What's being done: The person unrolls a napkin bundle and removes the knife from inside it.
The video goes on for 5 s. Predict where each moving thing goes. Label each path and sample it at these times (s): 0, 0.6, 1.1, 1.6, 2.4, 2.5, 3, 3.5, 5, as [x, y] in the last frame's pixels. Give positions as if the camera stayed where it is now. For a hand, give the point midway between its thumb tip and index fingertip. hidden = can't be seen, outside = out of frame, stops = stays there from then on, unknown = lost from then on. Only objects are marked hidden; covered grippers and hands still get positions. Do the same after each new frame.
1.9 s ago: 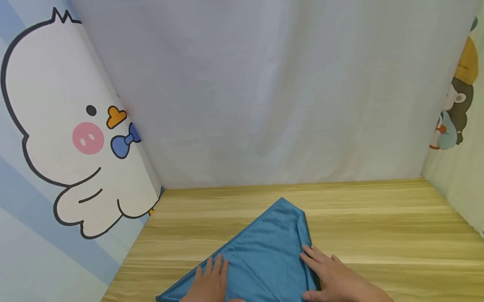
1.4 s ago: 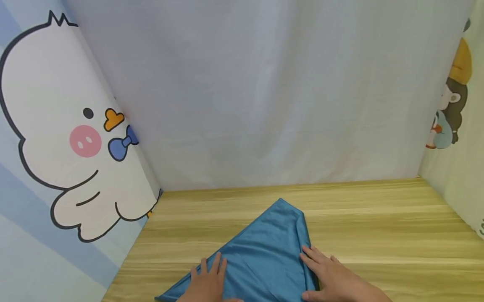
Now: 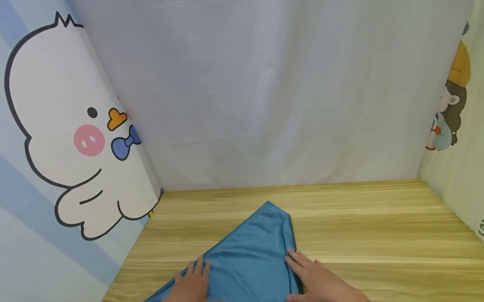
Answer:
blue cloth napkin: [247, 264] [253, 261] [253, 262] [254, 261] [255, 261] [255, 262] [259, 263] stops
left hand: [216, 274] [243, 268] stops
right hand: [280, 269] [281, 269] [280, 269] [264, 271] [277, 271] [278, 270] [287, 269] stops

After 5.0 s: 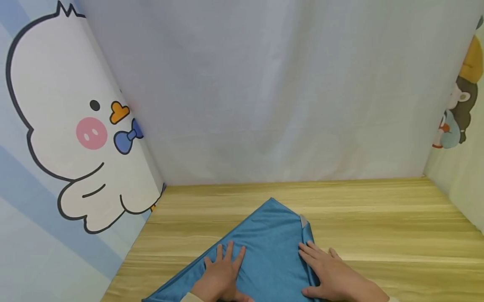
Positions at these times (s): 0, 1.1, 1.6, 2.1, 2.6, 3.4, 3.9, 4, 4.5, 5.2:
silver table knife: [304, 221] [312, 228] [313, 229] [312, 228] [312, 229] [311, 228] [312, 229] [313, 229] [313, 230] [323, 231]
right hand: [291, 263] [305, 263] [306, 262] [307, 260] [304, 262] [304, 266] [309, 266] [308, 267] [309, 269] [318, 266]

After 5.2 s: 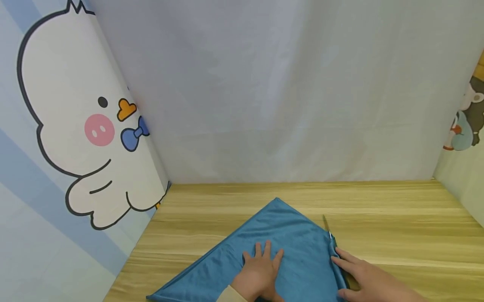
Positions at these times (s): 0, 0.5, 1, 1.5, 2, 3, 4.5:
silver table knife: [330, 233] [334, 235] [334, 236] [334, 236] [335, 237] [337, 238] [341, 239]

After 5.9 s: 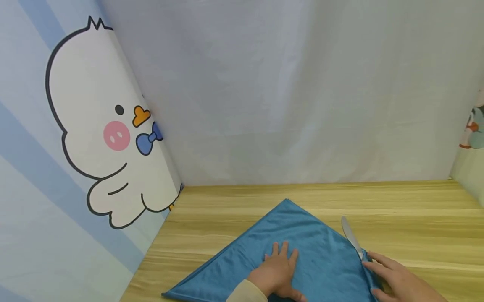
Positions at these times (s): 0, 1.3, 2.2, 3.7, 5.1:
silver table knife: [356, 246] [357, 246] [370, 250] [371, 248] [372, 244]
right hand: [353, 268] [354, 268] [364, 267] [363, 276] [367, 273]

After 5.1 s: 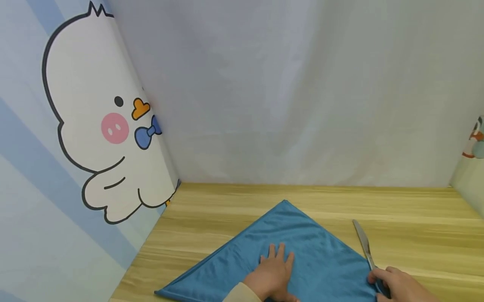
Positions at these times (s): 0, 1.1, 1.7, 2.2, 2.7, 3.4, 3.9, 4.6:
silver table knife: [368, 253] [378, 257] stops
right hand: [361, 281] [372, 281] [379, 282] [378, 281] [373, 289] [378, 293] stops

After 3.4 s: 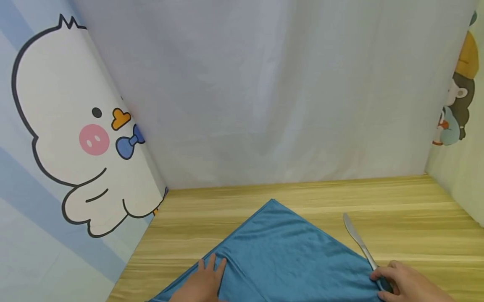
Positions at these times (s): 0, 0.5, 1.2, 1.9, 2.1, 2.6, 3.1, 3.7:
right hand: [364, 279] [363, 278] [365, 277] [376, 272] [376, 272] [378, 273] [374, 269] [370, 279]

